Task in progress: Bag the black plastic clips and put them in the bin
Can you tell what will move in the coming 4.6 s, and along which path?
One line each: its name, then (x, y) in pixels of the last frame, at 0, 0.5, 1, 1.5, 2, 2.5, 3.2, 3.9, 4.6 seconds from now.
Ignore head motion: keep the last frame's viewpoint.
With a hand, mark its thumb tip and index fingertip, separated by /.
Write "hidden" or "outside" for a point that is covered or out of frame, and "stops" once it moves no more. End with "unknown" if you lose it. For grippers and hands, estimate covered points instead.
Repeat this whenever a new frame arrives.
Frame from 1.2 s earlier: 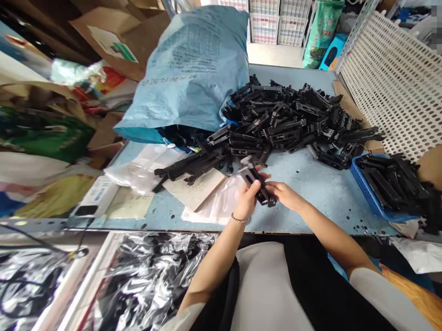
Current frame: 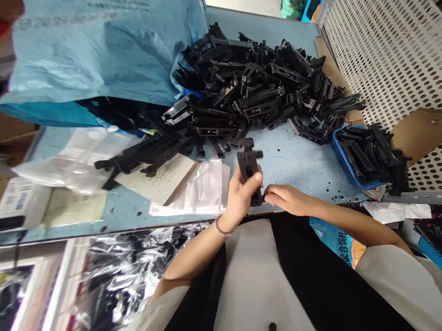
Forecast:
black plastic clip: (250, 171) (259, 173) (272, 186) (276, 197) stops
black plastic clip: (311, 131) (311, 131) (311, 131) (297, 158) (272, 181) (265, 184) (258, 189) (262, 195) (262, 195)
black plastic clip: hidden hidden hidden hidden (330, 125) (330, 125) (315, 135) (261, 171) (243, 182)
left hand: (264, 178)/(257, 165) (266, 170)/(265, 168) (269, 176)/(266, 174) (279, 172)/(274, 159) (275, 167)/(277, 178) unknown
right hand: (263, 199)/(267, 206) (265, 202)/(273, 209) (283, 163)/(282, 168) (294, 158)/(294, 158) (279, 162)/(281, 168) (259, 193)/(263, 204) (323, 145)/(316, 154) (272, 162)/(271, 178) (285, 148)/(285, 136)

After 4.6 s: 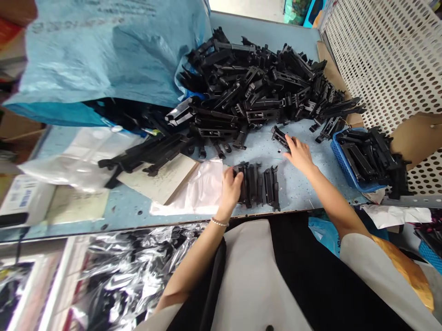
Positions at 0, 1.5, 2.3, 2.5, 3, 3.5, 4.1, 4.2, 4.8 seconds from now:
black plastic clip: (271, 188) (271, 188) (271, 188) (271, 188) (271, 188) (271, 188) (271, 188) (271, 188) (288, 186)
black plastic clip: (242, 183) hidden hidden hidden hidden hidden hidden hidden (257, 184)
black plastic clip: (283, 141) (247, 176) (253, 188) (255, 194) (253, 201) (252, 193) (251, 183) (249, 183) (246, 188)
left hand: (239, 172)/(236, 168) (255, 174)/(243, 159) (262, 181)/(257, 171) (265, 181)/(264, 179) (267, 191)/(262, 193) (263, 186)/(260, 177) (262, 182)/(254, 164) (263, 182)/(252, 162) (247, 179)/(240, 166)
right hand: (285, 150)/(285, 138) (260, 184)/(263, 192) (266, 177)/(275, 178) (277, 172)/(281, 178) (275, 185)/(285, 185) (261, 188)/(282, 185) (260, 173)/(272, 180) (266, 161)/(267, 182) (277, 170)/(285, 169)

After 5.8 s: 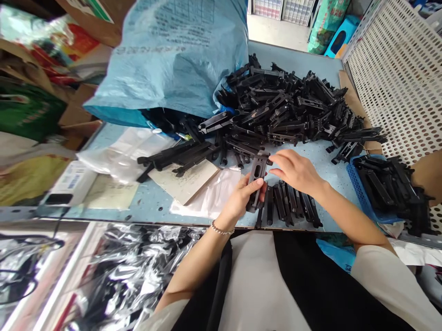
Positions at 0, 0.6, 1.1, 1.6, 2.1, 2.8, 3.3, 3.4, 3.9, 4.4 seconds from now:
black plastic clip: (257, 181) (240, 189) (222, 197) (226, 203) (251, 202) (246, 235) (251, 184) (247, 185) (240, 191) (233, 200)
left hand: (265, 179)/(263, 183) (247, 175)/(253, 179) (237, 187)/(240, 189) (237, 187)/(243, 190) (259, 190)/(258, 194) (256, 213)/(264, 237) (230, 194)/(226, 193) (227, 193)/(226, 194) (224, 193)/(222, 197) (210, 194)/(219, 193)
right hand: (273, 168)/(269, 160) (253, 207)/(258, 197) (247, 214)/(256, 214) (249, 216)/(250, 208) (293, 193)/(294, 178) (272, 226)/(260, 219) (261, 197)/(262, 192) (260, 196)/(260, 196) (257, 197)/(251, 210) (253, 200)/(247, 215)

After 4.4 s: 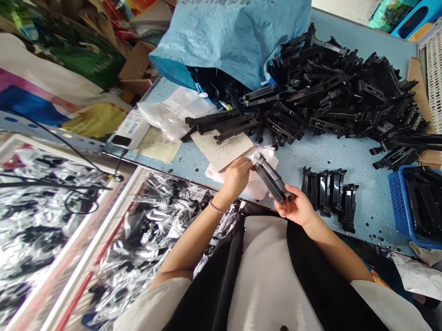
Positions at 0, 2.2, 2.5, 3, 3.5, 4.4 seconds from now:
black plastic clip: (309, 187) (309, 187) (309, 187) (294, 191) (261, 168) (276, 174)
small clear plastic bag: hidden (247, 175) (253, 169) (258, 172) (256, 174) (275, 169)
right hand: (285, 185)/(277, 197) (274, 201)/(273, 195) (314, 188)/(310, 181) (290, 203)/(299, 185) (273, 173)/(268, 175) (283, 185)/(280, 177)

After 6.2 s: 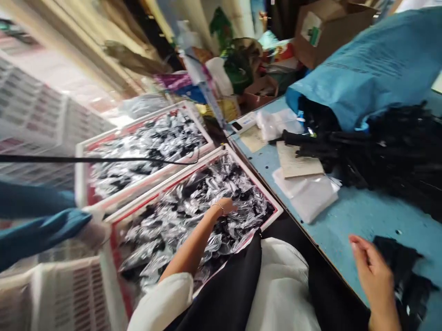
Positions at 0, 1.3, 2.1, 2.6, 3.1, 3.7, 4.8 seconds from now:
black plastic clip: (387, 255) (348, 234) (343, 211) (339, 195) (341, 204) (352, 206) (327, 199)
small clear plastic bag: (311, 195) (320, 196) (319, 193) (316, 198) (319, 200) (322, 194) (325, 196)
left hand: (243, 204)/(236, 208) (321, 199)/(320, 201) (322, 189)/(317, 186) (317, 187)/(319, 187) (311, 193)/(324, 189) (305, 180)/(319, 181) (327, 229)/(338, 218)
right hand: (352, 246)/(350, 237) (362, 230)/(357, 223) unknown

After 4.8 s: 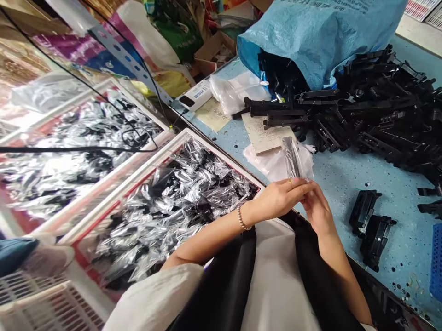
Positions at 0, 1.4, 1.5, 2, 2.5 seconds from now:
black plastic clip: (363, 212) (363, 212) (365, 212) (328, 206) (326, 188)
left hand: (300, 195)/(311, 183) (262, 190)/(254, 193) (274, 188)/(270, 189) (289, 180)/(290, 174) (285, 174)/(283, 175)

